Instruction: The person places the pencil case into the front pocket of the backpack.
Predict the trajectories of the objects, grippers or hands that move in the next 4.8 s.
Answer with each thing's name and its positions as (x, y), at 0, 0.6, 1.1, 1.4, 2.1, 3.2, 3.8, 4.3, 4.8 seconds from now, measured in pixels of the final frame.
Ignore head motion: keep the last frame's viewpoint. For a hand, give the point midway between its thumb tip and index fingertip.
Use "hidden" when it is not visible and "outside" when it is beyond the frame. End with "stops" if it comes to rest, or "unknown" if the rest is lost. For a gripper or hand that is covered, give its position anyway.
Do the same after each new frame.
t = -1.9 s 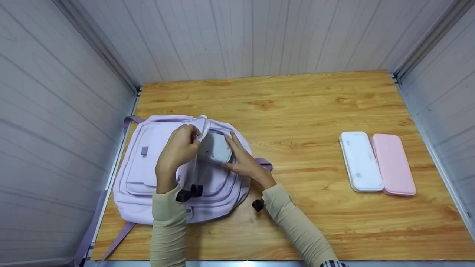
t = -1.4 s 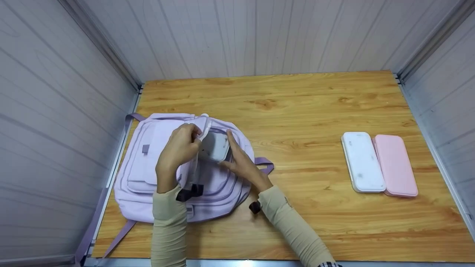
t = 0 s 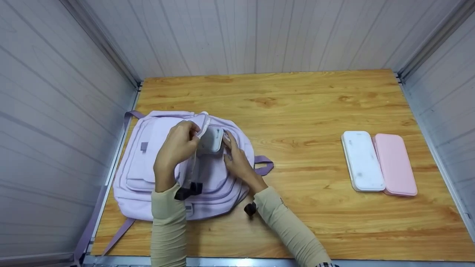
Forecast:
right hand: (224, 142) (218, 141) (213, 143) (214, 143) (220, 143) (267, 140) (293, 145) (314, 151) (336, 159)

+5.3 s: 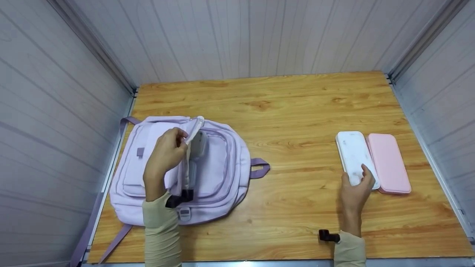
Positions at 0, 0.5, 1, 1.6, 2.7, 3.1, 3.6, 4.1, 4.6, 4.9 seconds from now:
white pencil case: (358, 160) (357, 160) (357, 159) (358, 159) (362, 156) (358, 153) (348, 148) (324, 143) (304, 144) (291, 147)
right hand: (351, 168) (360, 173) (361, 176) (359, 176) (366, 172) (365, 170) (357, 166) (335, 161) (318, 161) (306, 162)

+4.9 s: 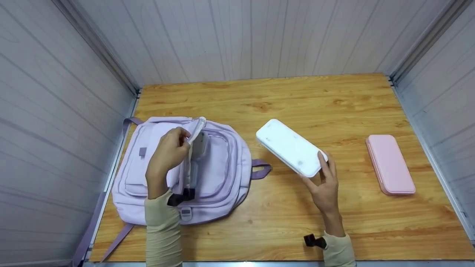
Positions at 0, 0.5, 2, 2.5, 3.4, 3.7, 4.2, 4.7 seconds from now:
white pencil case: (292, 148) (270, 155) (217, 179) (214, 175) (208, 172) (208, 172) (206, 171) (202, 170)
left hand: (185, 138) (186, 138) (192, 140) (195, 139) (190, 137) stops
right hand: (307, 163) (288, 167) (232, 182) (226, 176) (217, 177) (217, 177) (217, 178) (213, 176)

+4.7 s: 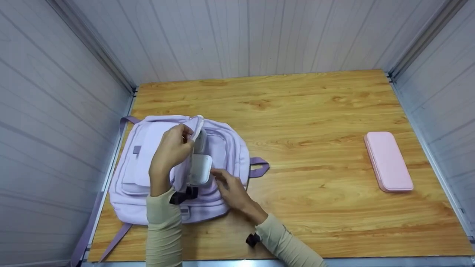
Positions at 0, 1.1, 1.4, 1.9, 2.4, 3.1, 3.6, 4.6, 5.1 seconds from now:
right hand: (211, 175) (198, 173) (198, 172) (206, 168) (223, 160) (253, 148) (278, 151) (334, 158) (371, 170)

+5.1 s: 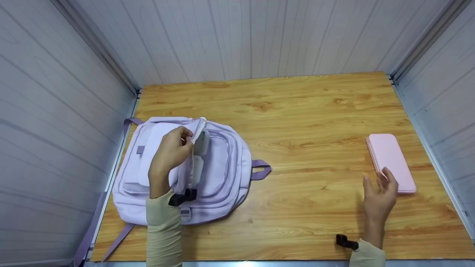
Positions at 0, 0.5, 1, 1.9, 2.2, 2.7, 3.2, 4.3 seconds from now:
pink pencil case: (391, 163) (391, 163) (392, 163) (391, 162) (391, 163) (390, 164) (389, 163) (354, 144)
right hand: (373, 172) (400, 182) (402, 185) (398, 181) (399, 181) (400, 180) (399, 180) (369, 162)

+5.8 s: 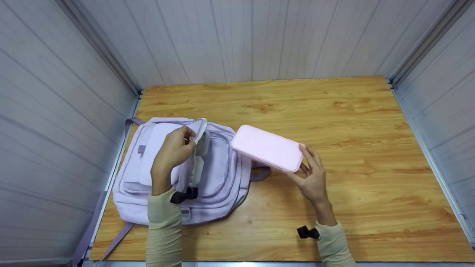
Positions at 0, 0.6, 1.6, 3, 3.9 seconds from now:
pink pencil case: (267, 148) (236, 158) (220, 158) (213, 158) (209, 158)
left hand: (191, 138) (192, 139) (200, 140) stops
right hand: (290, 157) (258, 162) (228, 160) (218, 164) (214, 160)

